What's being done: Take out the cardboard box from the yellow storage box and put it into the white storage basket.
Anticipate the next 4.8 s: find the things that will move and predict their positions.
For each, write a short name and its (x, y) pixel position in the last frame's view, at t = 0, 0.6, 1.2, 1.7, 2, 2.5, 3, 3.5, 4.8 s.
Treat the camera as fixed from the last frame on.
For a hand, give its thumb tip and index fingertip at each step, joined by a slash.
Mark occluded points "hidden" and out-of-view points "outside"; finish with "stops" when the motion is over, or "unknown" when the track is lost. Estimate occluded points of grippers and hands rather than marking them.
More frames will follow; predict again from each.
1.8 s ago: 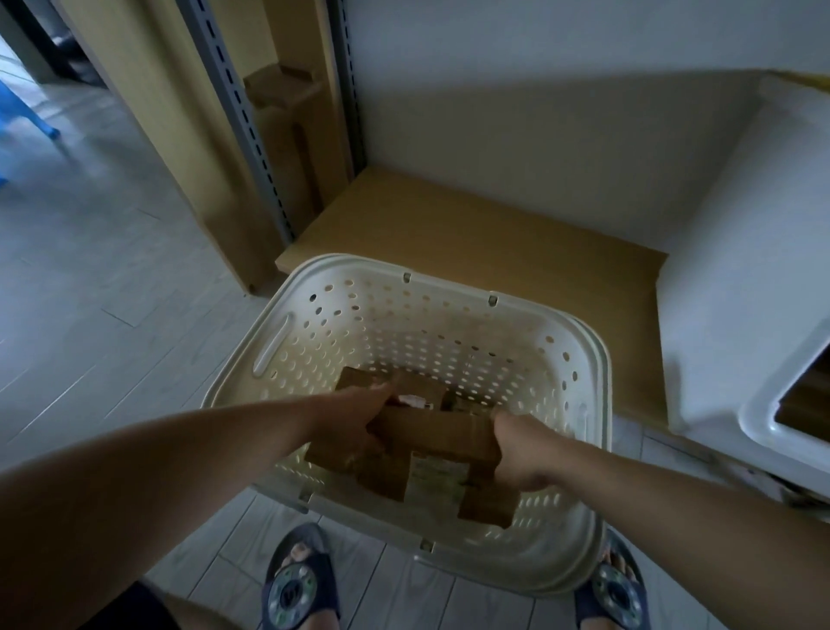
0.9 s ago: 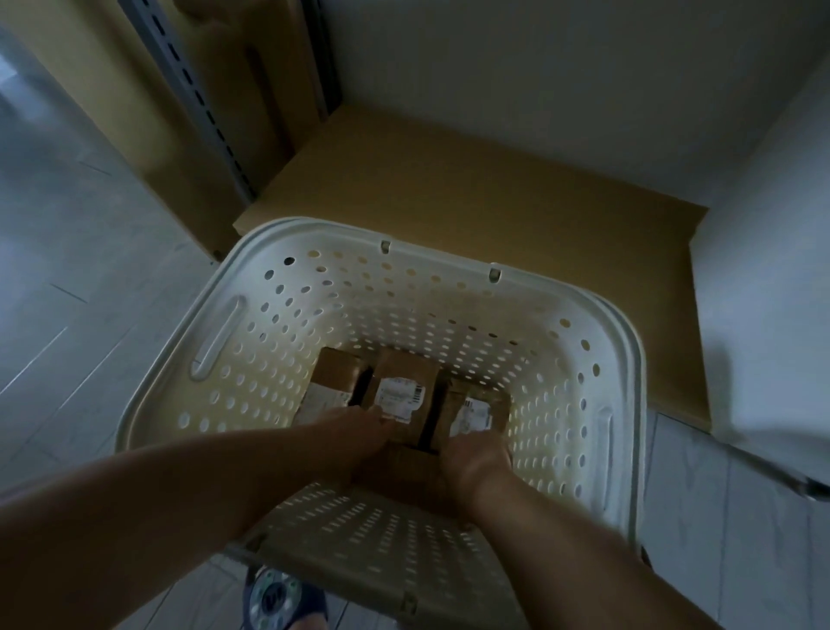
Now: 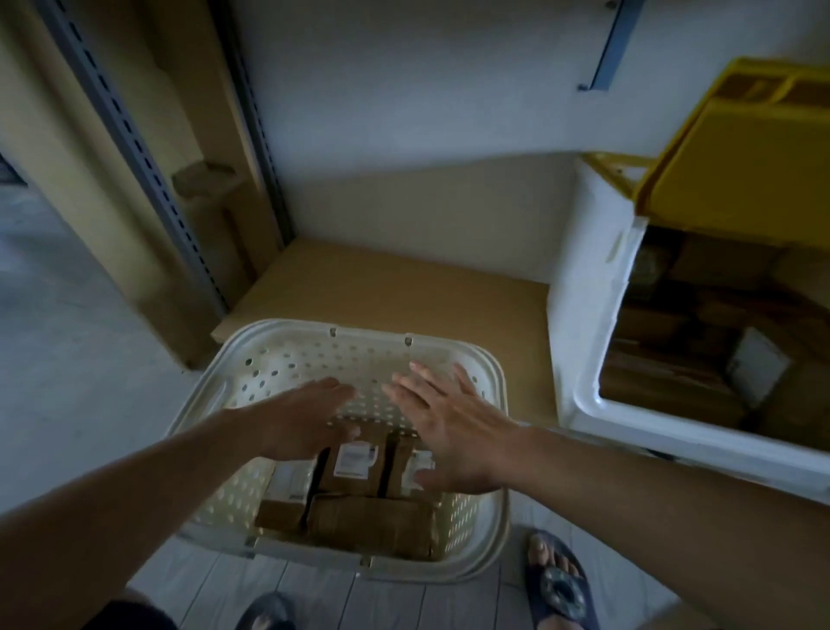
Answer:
cardboard box with handwriting and large shipping label: (785, 377) (785, 377) (785, 377) (766, 338) (772, 343) (720, 359) (479, 322) (421, 246) (430, 257)
left hand: (364, 426)/(359, 393) (548, 310)/(558, 263) (802, 370)/(817, 334) (778, 343)/(776, 321) (821, 288)/(781, 312) (783, 288)/(700, 301) (431, 243)/(465, 260) (280, 184)/(343, 210) (450, 242)/(390, 183)
right hand: (406, 473)/(382, 375) (562, 385)/(591, 260) outside (773, 369)/outside (770, 414)/outside (754, 444)/(804, 296) (557, 307)/(565, 219) (493, 200)/(449, 228) (479, 243)/(481, 225)

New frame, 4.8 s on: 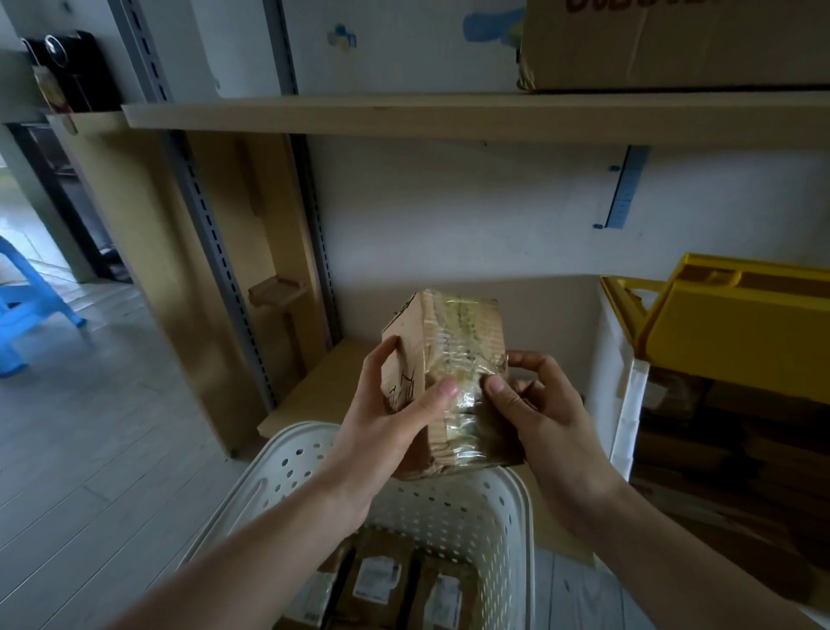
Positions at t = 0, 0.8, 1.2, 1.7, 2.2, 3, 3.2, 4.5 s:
cardboard box with handwriting and large shipping label: (450, 383) (468, 371) (465, 372) (447, 351) (449, 340) (470, 372) (478, 374) (469, 373)
left hand: (456, 388)/(414, 327) (423, 377)/(418, 327) (450, 385)/(420, 316) (417, 373)/(380, 312) (406, 370)/(382, 340) (417, 374)/(424, 353) (450, 397)/(442, 352) (418, 361)/(416, 321)
right hand: (489, 380)/(493, 362) (507, 366)/(490, 373) (507, 362)/(497, 355) (471, 413)/(464, 360) (513, 363)/(518, 366) (543, 342)/(528, 343) (496, 372)/(520, 311) (529, 363)/(511, 345)

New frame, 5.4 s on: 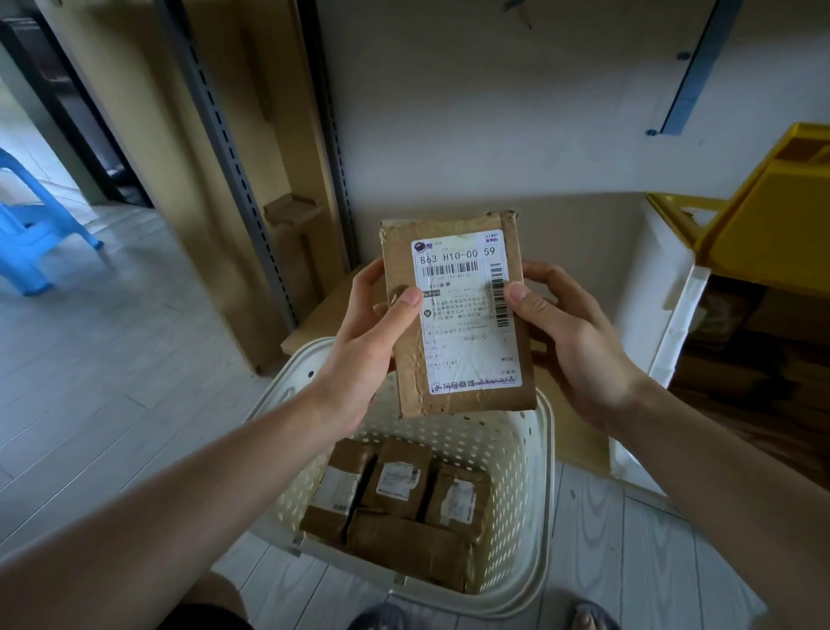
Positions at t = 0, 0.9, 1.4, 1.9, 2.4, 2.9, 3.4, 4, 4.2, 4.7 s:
cardboard box with handwriting and large shipping label: (458, 316) (385, 394) (344, 402) (337, 418) (345, 427) (348, 428) (343, 426) (368, 446) stops
left hand: (429, 291)/(406, 257) (356, 364)/(367, 367) (353, 396)/(340, 342) (363, 436)/(351, 383) (354, 458)/(353, 396) (356, 459)/(351, 398) (367, 443)/(369, 386) (495, 389)/(492, 314) (598, 382)/(616, 287) (802, 466)/outside
right hand: (515, 290)/(501, 271) (402, 384)/(417, 353) (372, 407)/(358, 406) (356, 433)/(353, 452) (348, 455)/(349, 444) (352, 457)/(354, 450) (352, 443)/(368, 420) (501, 433)/(499, 349) (624, 431)/(634, 341) outside

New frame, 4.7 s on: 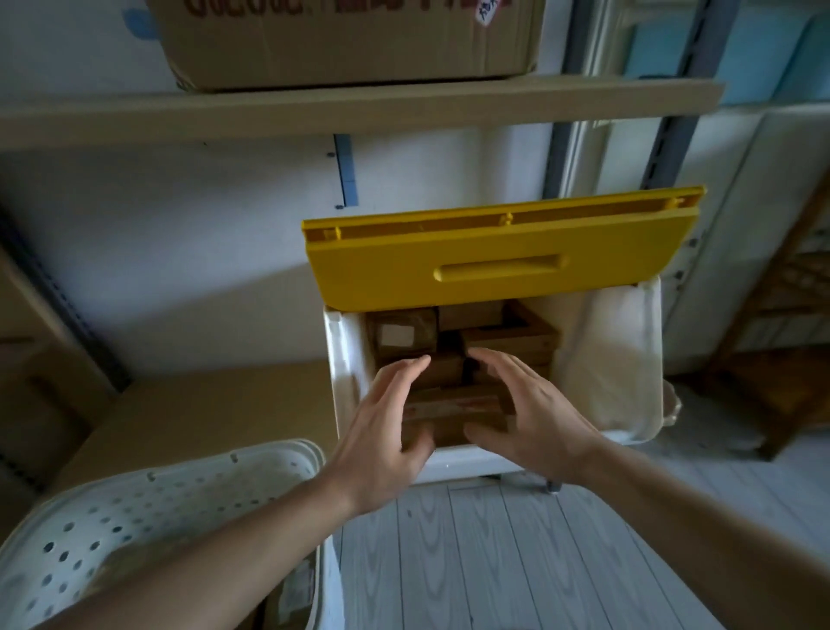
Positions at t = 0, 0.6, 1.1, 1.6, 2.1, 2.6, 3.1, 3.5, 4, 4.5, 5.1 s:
cardboard box with red and white tape: (451, 416) (451, 416) (460, 413) (466, 413) (469, 384) (398, 394) (177, 398) (137, 395) (126, 385) (133, 388) (139, 381)
left hand: (429, 425)/(429, 353) (456, 354)/(440, 313) (449, 406)/(412, 383) (437, 390)/(410, 395) (429, 364)/(393, 347) (317, 384)/(306, 338) (59, 373)/(90, 356) (61, 430)/(21, 372) (84, 433)/(19, 364) (17, 380)/(36, 378) (53, 418)/(26, 355)
right hand: (463, 423)/(468, 341) (491, 373)/(505, 319) (466, 406)/(477, 384) (484, 391)/(494, 401) (503, 343)/(511, 358) (462, 356)/(450, 345) (251, 372)/(291, 362) (215, 339)/(227, 337) (233, 338)/(209, 325) (243, 340)/(230, 312) (238, 375)/(212, 321)

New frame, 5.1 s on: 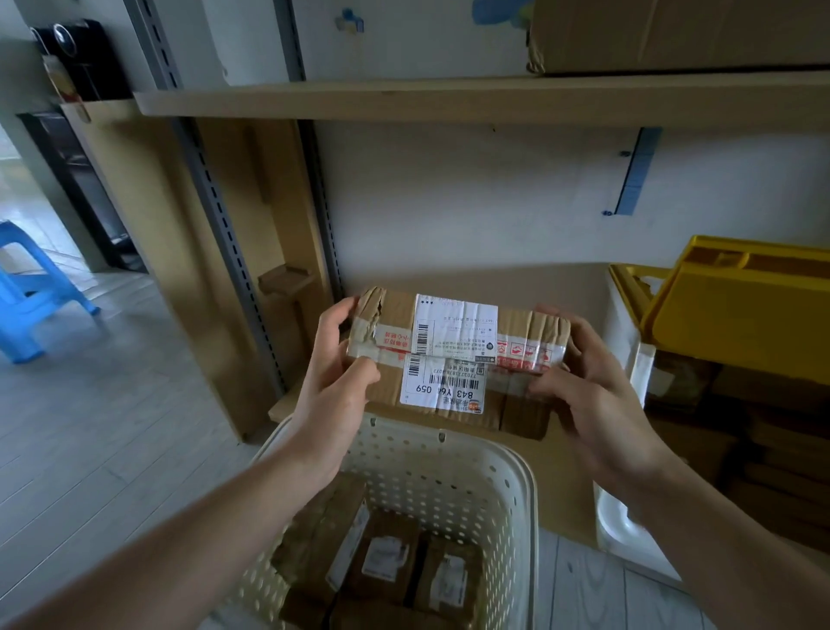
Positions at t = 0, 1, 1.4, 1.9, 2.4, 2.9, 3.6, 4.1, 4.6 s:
cardboard box with red and white tape: (456, 360) (463, 340) (481, 341) (465, 337) (457, 360) (404, 391) (392, 373) (398, 384) (388, 469)
left hand: (374, 365)/(372, 304) (442, 373)/(431, 321) (441, 399)/(422, 323) (394, 342)/(378, 317) (386, 352)/(365, 316) (342, 381)/(320, 347) (334, 357)/(321, 333) (337, 366)/(323, 343) (350, 469)/(359, 387)
right hand: (528, 381)/(525, 319) (498, 385)/(521, 322) (525, 346)/(591, 271) (540, 350)/(550, 336) (529, 369)/(541, 313) (481, 392)/(480, 345) (467, 368)/(478, 324) (476, 388)/(483, 336) (454, 490)/(465, 413)

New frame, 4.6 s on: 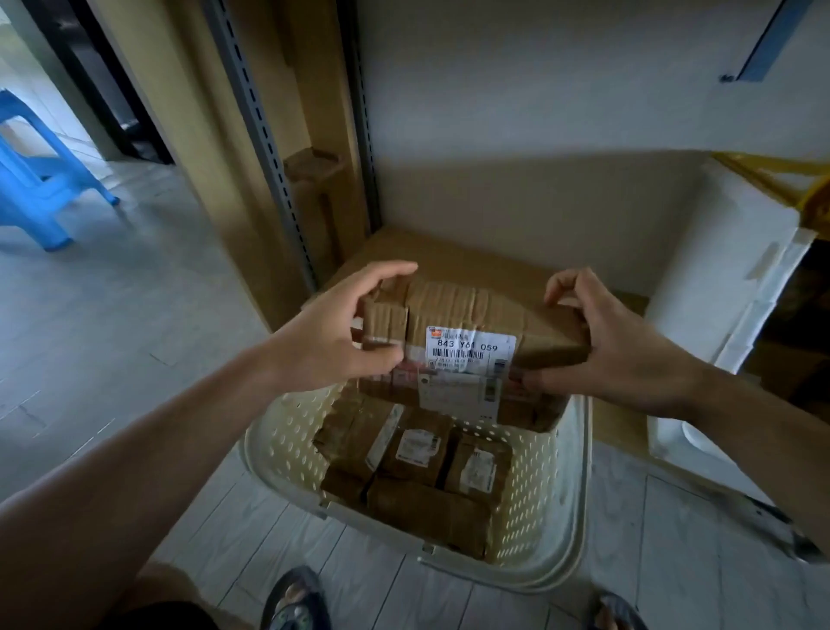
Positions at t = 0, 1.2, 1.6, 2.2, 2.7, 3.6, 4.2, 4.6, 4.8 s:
cardboard box with handwriting and large shipping label: (358, 431) (358, 431) (358, 431) (367, 404) (383, 394) stops
cardboard box with red and white tape: (467, 353) (407, 492) (404, 487) (379, 490) (380, 498) (400, 504) hidden hidden hidden
left hand: (409, 357)/(417, 270) (356, 501)/(394, 456) unknown
right hand: (524, 385)/(543, 305) (457, 547)/(432, 459) (466, 524)/(435, 453) (415, 535)/(407, 464) (400, 508)/(407, 473) (512, 424)/(523, 367) outside outside outside

